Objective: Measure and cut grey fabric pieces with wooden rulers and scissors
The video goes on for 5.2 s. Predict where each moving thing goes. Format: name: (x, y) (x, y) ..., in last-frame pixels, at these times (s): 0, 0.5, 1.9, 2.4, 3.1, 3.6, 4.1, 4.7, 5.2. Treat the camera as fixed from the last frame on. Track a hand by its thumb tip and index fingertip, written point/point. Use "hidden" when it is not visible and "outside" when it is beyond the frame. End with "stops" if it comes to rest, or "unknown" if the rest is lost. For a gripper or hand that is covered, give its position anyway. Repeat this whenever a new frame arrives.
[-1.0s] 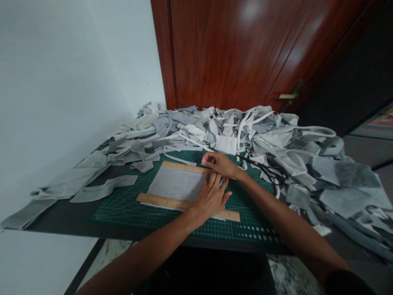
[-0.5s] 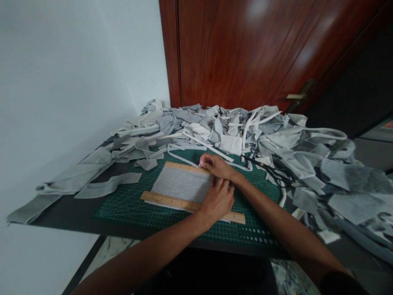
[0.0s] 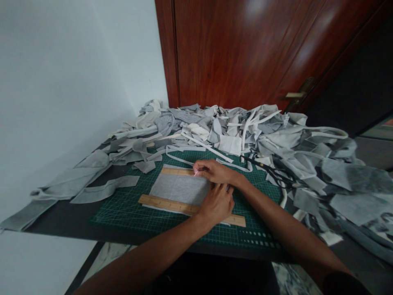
pink tailor's chalk: (196, 171) (192, 172) (175, 170) (179, 170) (177, 168) (161, 169) (170, 170) (191, 173) (176, 171)
left hand: (231, 196)/(233, 187) (231, 197)/(232, 190) (235, 199)/(230, 177) (235, 197)/(230, 176) (235, 198)/(230, 177) (238, 200)/(230, 177) (237, 198)/(231, 179) (238, 196)/(229, 181) (235, 199)/(228, 177)
right hand: (195, 175)/(197, 176) (189, 174)/(193, 176) (177, 172)/(174, 173) (183, 172)/(181, 174) (181, 170)/(178, 171) (163, 170)/(161, 171) (172, 171)/(170, 172) (194, 174)/(191, 175) (178, 172)/(176, 173)

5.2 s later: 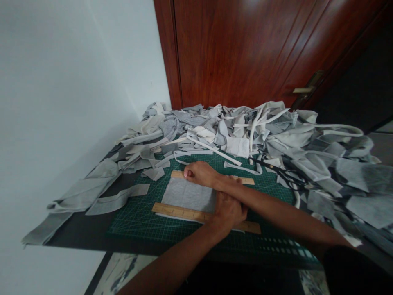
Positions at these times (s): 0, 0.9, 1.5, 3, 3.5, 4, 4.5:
pink tailor's chalk: (185, 176) (164, 172) (230, 157) (227, 161) stops
black scissors: (285, 174) (285, 174) (285, 174) (278, 168) (278, 169) (307, 168) (285, 185)
left hand: (247, 202)/(238, 180) (245, 199)/(239, 181) (246, 193)/(241, 178) (204, 175)/(211, 175) stops
right hand: (188, 177)/(186, 178) (164, 175)/(163, 175) (230, 157)/(229, 156) (290, 180)/(286, 170) (288, 180)/(282, 175) (309, 177)/(303, 173) (305, 189)/(306, 194)

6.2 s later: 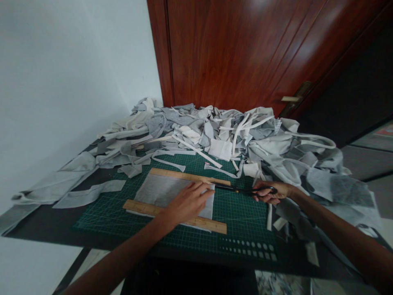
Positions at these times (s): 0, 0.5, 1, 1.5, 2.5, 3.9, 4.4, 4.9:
black scissors: (241, 190) (242, 190) (242, 190) (242, 189) (235, 188) (233, 188) (224, 187) (223, 186)
left hand: (203, 199)/(213, 194) (211, 206)/(216, 203) (213, 211)/(218, 201) (211, 210)/(219, 200) (211, 211)/(221, 202) stops
right hand: (258, 195)/(257, 201) (258, 195)/(257, 201) (259, 196)/(256, 201) (260, 196)/(256, 200) (252, 193)/(254, 193) (248, 191)/(250, 195) (238, 191)/(241, 193) (238, 190)/(242, 191)

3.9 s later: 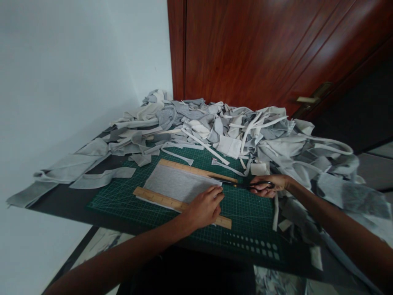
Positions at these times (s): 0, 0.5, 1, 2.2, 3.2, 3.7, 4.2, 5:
black scissors: (239, 185) (231, 183) (230, 183) (222, 180) (220, 180) (218, 180) (213, 180) (212, 180)
right hand: (256, 189)/(257, 193) (246, 188)/(247, 190) (245, 187)/(249, 189) (238, 184)/(241, 187) (235, 186)/(240, 185) (232, 185)/(238, 186) (224, 184)/(230, 187) (223, 187)/(227, 188)

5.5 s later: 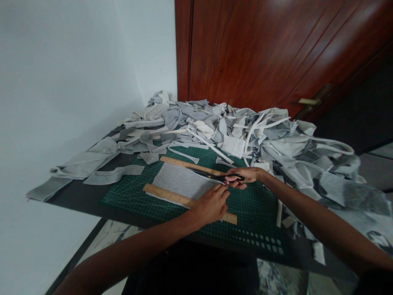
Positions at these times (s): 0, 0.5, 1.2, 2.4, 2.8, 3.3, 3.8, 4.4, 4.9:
black scissors: (214, 176) (210, 175) (209, 174) (203, 170) (200, 171) (199, 170) (197, 169) (189, 168) (189, 168)
right hand: (225, 179)/(230, 184) (219, 177)/(223, 182) (220, 175)/(224, 181) (211, 173)/(217, 177) (209, 173)/(216, 176) (209, 175)/(216, 174) (206, 173)/(212, 176) (196, 171)/(204, 173) (196, 173)/(206, 172)

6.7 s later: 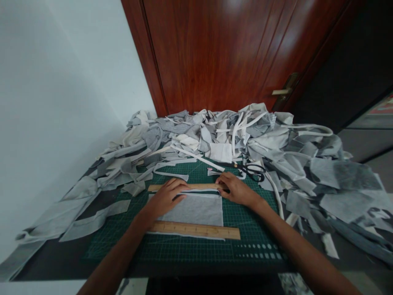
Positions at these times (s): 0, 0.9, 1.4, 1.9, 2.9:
wooden ruler: (190, 187) (193, 190) (189, 204) (189, 208) (187, 210)
thin grey fabric strip: (194, 191) (194, 191) (194, 191) (186, 190) (192, 195)
left hand: (184, 195)/(190, 191) (155, 179)/(165, 177) (171, 217)/(183, 214) (178, 216)/(186, 217) (176, 217)/(185, 221)
right hand: (219, 189)/(216, 186) (230, 189)/(227, 184) (220, 206)/(219, 199) (207, 194)/(207, 191) (202, 196)/(204, 194)

